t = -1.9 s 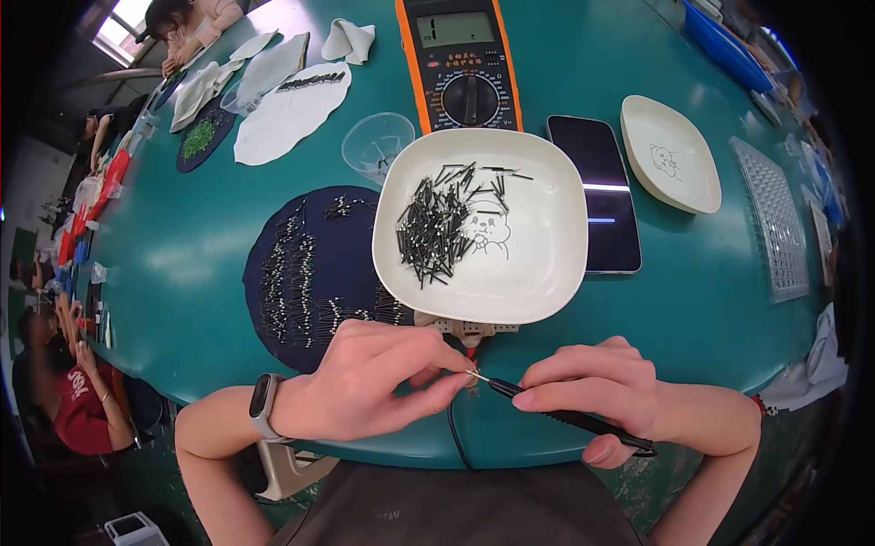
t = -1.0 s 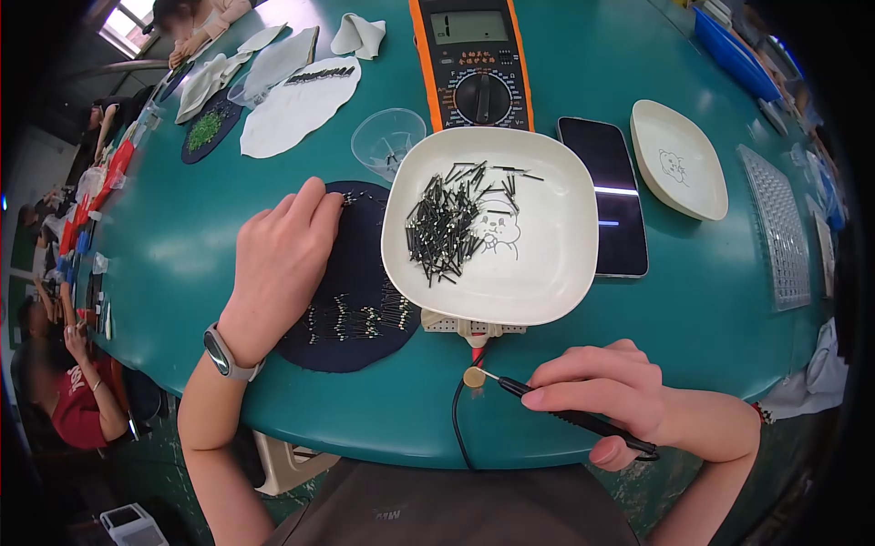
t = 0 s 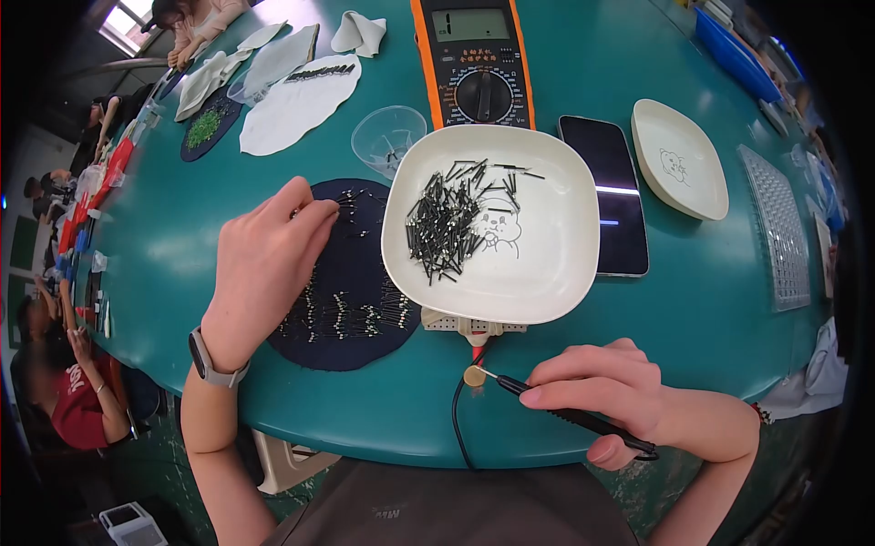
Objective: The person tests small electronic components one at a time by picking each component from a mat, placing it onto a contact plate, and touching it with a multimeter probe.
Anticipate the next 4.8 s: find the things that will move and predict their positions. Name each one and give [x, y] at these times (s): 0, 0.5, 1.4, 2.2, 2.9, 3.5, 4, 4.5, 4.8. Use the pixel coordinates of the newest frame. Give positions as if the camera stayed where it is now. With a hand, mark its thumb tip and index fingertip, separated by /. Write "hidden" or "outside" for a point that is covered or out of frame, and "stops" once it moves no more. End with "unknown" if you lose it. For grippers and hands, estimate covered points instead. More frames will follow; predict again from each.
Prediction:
small black pin component: [338, 210] [471, 378] [478, 369] hidden hidden hidden hidden hidden hidden
small black pin component: hidden hidden hidden [385, 289] [476, 373] hidden hidden hidden hidden
small black pin component: hidden hidden hidden hidden hidden hidden [384, 282] [475, 371] [476, 371]
left hand: [328, 219]/[323, 212] [453, 381]/[455, 371] [465, 379]/[459, 366] [381, 297]/[379, 284] [460, 379]/[468, 369] [350, 243]/[336, 244] [373, 288]/[375, 274] [460, 378]/[471, 369] [457, 376]/[472, 365]

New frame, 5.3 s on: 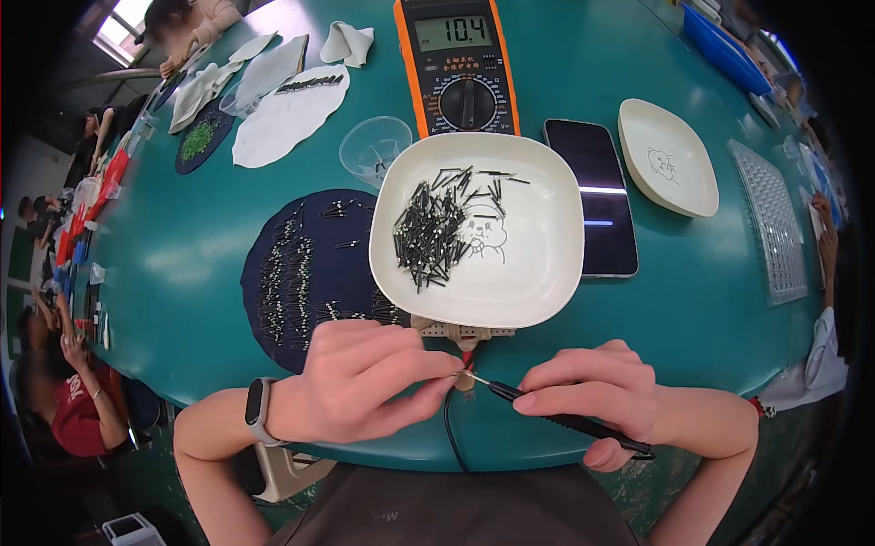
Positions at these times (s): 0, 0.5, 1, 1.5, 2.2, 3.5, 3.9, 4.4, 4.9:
small black pin component: hidden hidden [338, 244] [462, 375] [462, 374] [463, 377] [464, 375] hidden hidden
left hand: [435, 372]/[439, 365] [320, 264]/[327, 244] [323, 258]/[319, 248] [450, 384]/[454, 375] [443, 377]/[443, 369] [452, 383]/[454, 371] [451, 383]/[453, 372] [316, 218]/[307, 205] [328, 240]/[323, 231]

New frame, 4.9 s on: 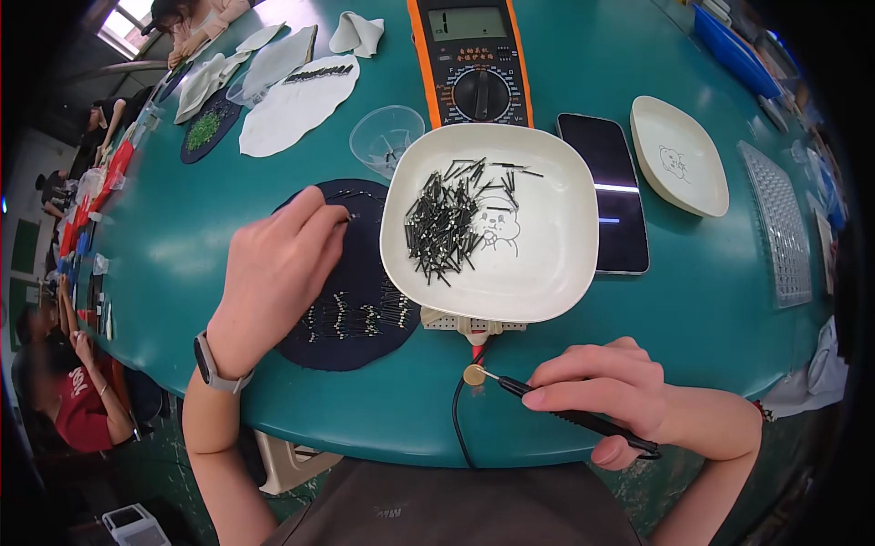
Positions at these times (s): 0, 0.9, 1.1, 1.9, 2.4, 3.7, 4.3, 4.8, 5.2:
small black pin component: hidden hidden [349, 223] [466, 378] [476, 370] hidden hidden hidden hidden
small black pin component: hidden hidden hidden hidden hidden [342, 213] [475, 372] [471, 374] hidden
left hand: [337, 231]/[333, 222] [345, 244]/[339, 238] [339, 234]/[334, 228] [447, 376]/[449, 361] [469, 385]/[476, 366] [335, 235]/[335, 224] [459, 376]/[469, 369] [454, 369]/[457, 363] [312, 213]/[317, 193]

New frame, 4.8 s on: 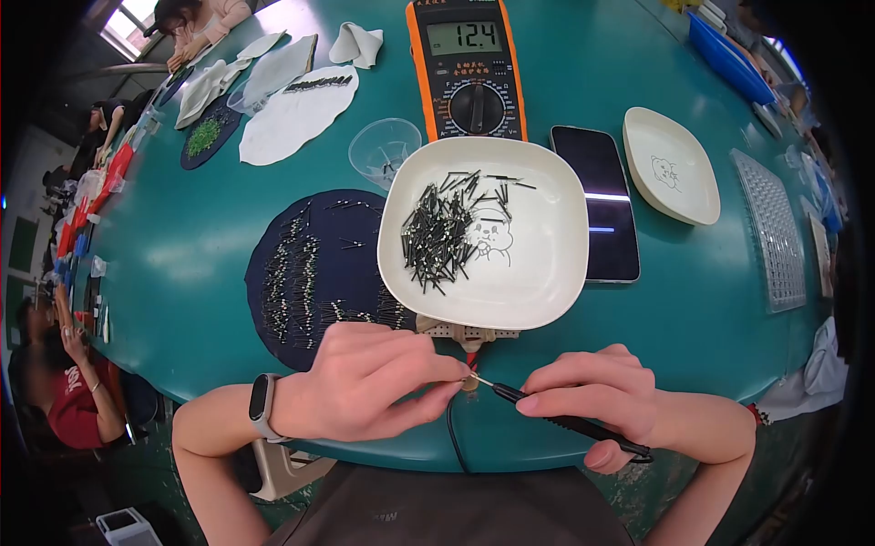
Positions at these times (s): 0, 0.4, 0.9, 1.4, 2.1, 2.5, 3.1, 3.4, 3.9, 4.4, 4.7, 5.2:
small black pin component: hidden hidden hidden hidden hidden [371, 279] [468, 376] [469, 377] hidden hidden hidden hidden
small black pin component: hidden hidden hidden hidden hidden hidden hidden hidden hidden [454, 383] [470, 376] [471, 376]
left hand: [448, 375]/[451, 368] [310, 222]/[316, 202] [437, 379]/[444, 370] [451, 381]/[459, 373] [330, 212]/[321, 199] [375, 292]/[370, 279] [458, 385]/[457, 374] [459, 388]/[458, 374] [325, 244]/[324, 231] [423, 377]/[433, 363] [458, 384]/[460, 374] [456, 382]/[460, 369]

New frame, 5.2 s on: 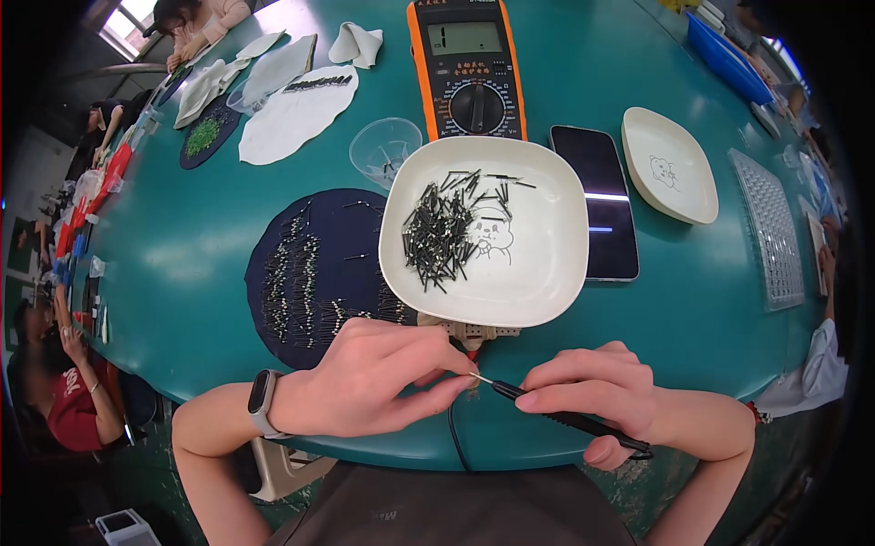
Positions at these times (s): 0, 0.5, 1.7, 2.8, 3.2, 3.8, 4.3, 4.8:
small black pin component: [355, 257] [355, 257] [355, 257] [467, 379] [468, 374] [458, 376] hidden hidden
bunch of small black pin components: hidden hidden hidden hidden hidden hidden [321, 312] [336, 302]
left hand: [457, 380]/[461, 367] [336, 217]/[334, 203] [455, 380]/[462, 368] [445, 381]/[451, 372] [452, 381]/[454, 370] [436, 363]/[428, 356] [316, 325]/[312, 291] [309, 326]/[316, 302]
right hand: [572, 467]/[523, 397] [591, 462]/[524, 394] [572, 467]/[521, 395] [569, 465]/[522, 392] [564, 466]/[519, 394] [586, 470]/[523, 396] [587, 466]/[521, 391] [585, 462]/[523, 390]

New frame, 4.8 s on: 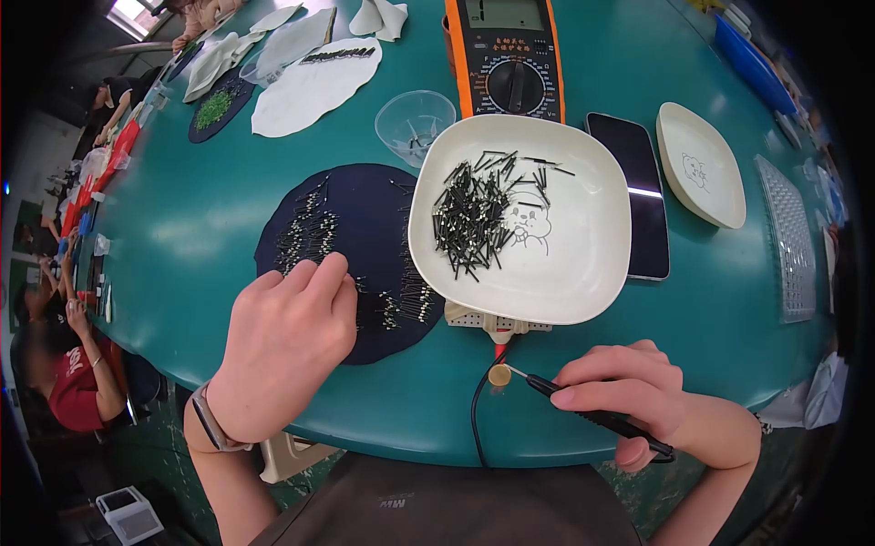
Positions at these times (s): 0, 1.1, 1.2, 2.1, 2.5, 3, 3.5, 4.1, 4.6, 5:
bunch of small black pin components: [355, 287] [364, 197] stops
small black pin component: hidden [473, 364] [495, 370] [504, 368] hidden hidden hidden hidden hidden hidden
small black pin component: hidden hidden hidden hidden hidden [354, 180] [493, 376] [501, 367] hidden hidden
left hand: [325, 311]/[334, 286] [452, 361]/[478, 350] [474, 372]/[497, 358] [488, 377]/[509, 357] [354, 196]/[350, 176] [341, 185]/[340, 179] [472, 371]/[480, 366] [482, 371]/[493, 361] [345, 189]/[342, 179] [348, 203]/[355, 191]
right hand: [617, 471]/[557, 392] [612, 468]/[561, 391] [610, 467]/[561, 389] [603, 476]/[558, 395] [613, 473]/[561, 396] [607, 470]/[557, 394] [599, 468]/[557, 392] [595, 474]/[556, 395] [619, 471]/[560, 394] [604, 469]/[559, 394]

